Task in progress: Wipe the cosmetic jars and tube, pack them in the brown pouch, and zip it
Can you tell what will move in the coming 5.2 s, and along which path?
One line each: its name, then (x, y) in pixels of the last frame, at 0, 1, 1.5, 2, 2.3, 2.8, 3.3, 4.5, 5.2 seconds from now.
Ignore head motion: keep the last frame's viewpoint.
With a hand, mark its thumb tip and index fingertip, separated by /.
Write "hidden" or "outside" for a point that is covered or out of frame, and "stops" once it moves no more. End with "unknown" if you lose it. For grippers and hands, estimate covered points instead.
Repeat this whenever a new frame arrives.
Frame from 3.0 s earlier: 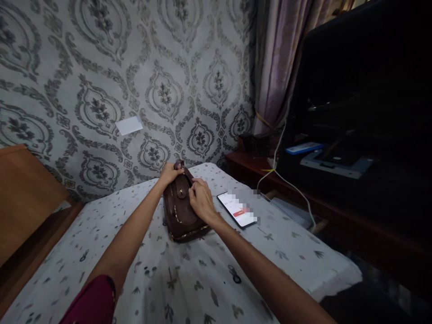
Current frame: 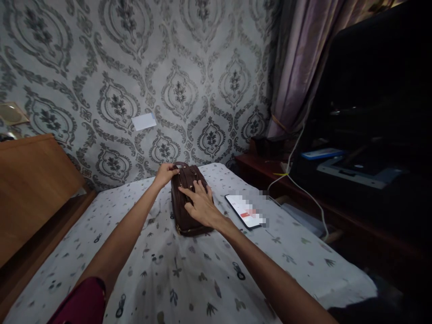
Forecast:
left hand: (181, 170)/(178, 173) (179, 170)/(179, 172) (179, 171)/(179, 173) (180, 171)/(180, 173) (179, 172)/(180, 174) (187, 174)/(185, 171) (195, 170)/(193, 172) (200, 172)/(195, 173) (199, 173)/(196, 175)
right hand: (187, 204)/(179, 188) (184, 204)/(177, 194) (186, 208)/(177, 194) (187, 205)/(183, 190) (185, 206)/(182, 192) (182, 207)/(182, 191) (191, 199)/(198, 186) stops

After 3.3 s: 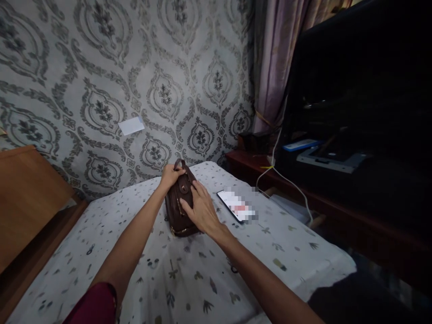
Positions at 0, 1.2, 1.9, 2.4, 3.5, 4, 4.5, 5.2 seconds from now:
right hand: (182, 199)/(188, 186) (181, 199)/(189, 189) (181, 199)/(189, 189) (178, 201)/(187, 194) (182, 202)/(187, 205) (187, 200)/(191, 202) (187, 201)/(190, 202) (200, 206)/(196, 213)

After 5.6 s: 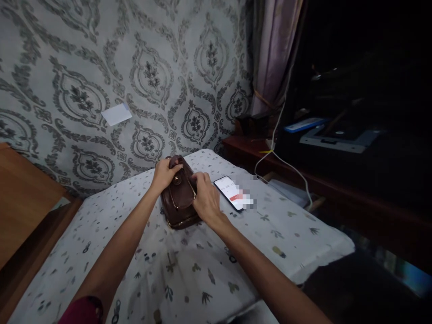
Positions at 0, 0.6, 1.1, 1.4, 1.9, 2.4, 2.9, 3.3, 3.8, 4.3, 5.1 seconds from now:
left hand: (181, 165)/(178, 169) (181, 166)/(178, 170) (181, 165)/(179, 168) (181, 164)/(178, 169) (181, 164)/(178, 169) (181, 164)/(178, 169) (182, 164)/(178, 168) (183, 165)/(179, 170) (185, 166)/(179, 171) (187, 170)/(181, 173) (164, 175)/(161, 179)
right hand: (196, 191)/(191, 181) (196, 186)/(189, 171) (194, 190)/(184, 180) (183, 195)/(180, 182) (183, 196)/(186, 178) (184, 196)/(185, 178) (181, 196)/(183, 177) (180, 197)/(183, 179) (180, 196)/(183, 178) (179, 196)/(183, 178) (171, 200)/(165, 188)

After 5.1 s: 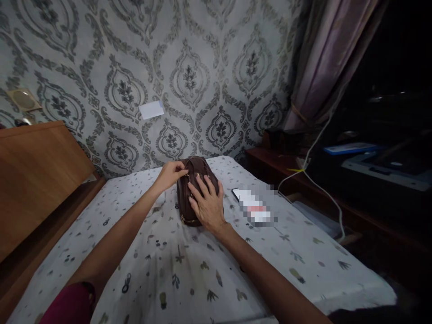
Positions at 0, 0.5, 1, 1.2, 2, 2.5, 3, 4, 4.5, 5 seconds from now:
left hand: (188, 172)/(184, 174) (188, 169)/(188, 171) (189, 169)/(192, 168) (190, 169)/(190, 170) (191, 173)/(186, 178) (192, 175)/(186, 180) (191, 176)/(188, 179) (193, 183)/(191, 186) (192, 183)/(189, 188) (193, 185)/(189, 190)
right hand: (190, 196)/(187, 184) (193, 195)/(189, 185) (195, 195)/(190, 187) (194, 195)/(189, 185) (194, 195)/(187, 185) (193, 195)/(188, 185) (194, 200)/(188, 190) (195, 202)/(190, 193) (196, 205)/(189, 199) (195, 204)/(188, 199)

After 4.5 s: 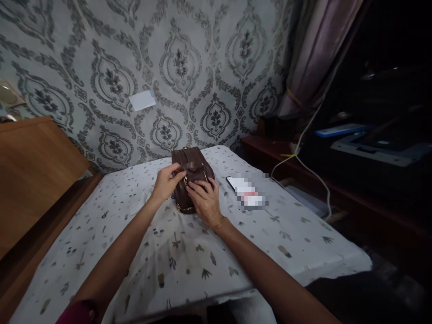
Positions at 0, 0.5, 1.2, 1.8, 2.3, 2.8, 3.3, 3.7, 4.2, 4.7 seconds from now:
left hand: (185, 172)/(182, 177) (186, 173)/(183, 179) (196, 171)/(199, 164) (201, 159)/(200, 162) (201, 161)/(200, 165) (203, 165)/(201, 170) (203, 164)/(201, 169) (204, 167)/(202, 170) (202, 165)/(201, 170) (203, 166)/(199, 172)
right hand: (190, 193)/(184, 188) (189, 192)/(182, 188) (195, 190)/(192, 182) (204, 185)/(200, 178) (203, 185)/(198, 177) (203, 185)/(199, 177) (201, 189)/(199, 176) (201, 189)/(198, 176) (200, 194)/(197, 183) (201, 195)/(197, 184)

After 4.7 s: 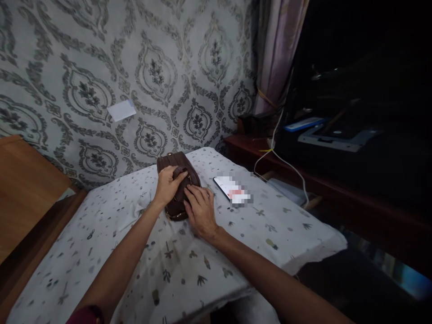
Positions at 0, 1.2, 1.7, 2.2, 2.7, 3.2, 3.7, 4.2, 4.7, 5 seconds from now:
left hand: (186, 171)/(183, 178) (187, 174)/(184, 180) (188, 177)/(184, 185) (189, 178)/(190, 179) (189, 178)/(187, 182) (189, 181)/(189, 181) (188, 179)/(189, 180) (190, 184)/(192, 183) (190, 184)/(192, 185) (191, 186)/(193, 187)
right hand: (187, 200)/(182, 190) (186, 199)/(184, 189) (186, 199)/(184, 189) (186, 200)/(184, 193) (187, 199)/(183, 193) (188, 199)/(184, 194) (196, 205)/(186, 196) (197, 204)/(186, 195) (198, 207)/(188, 204) (198, 207)/(189, 204)

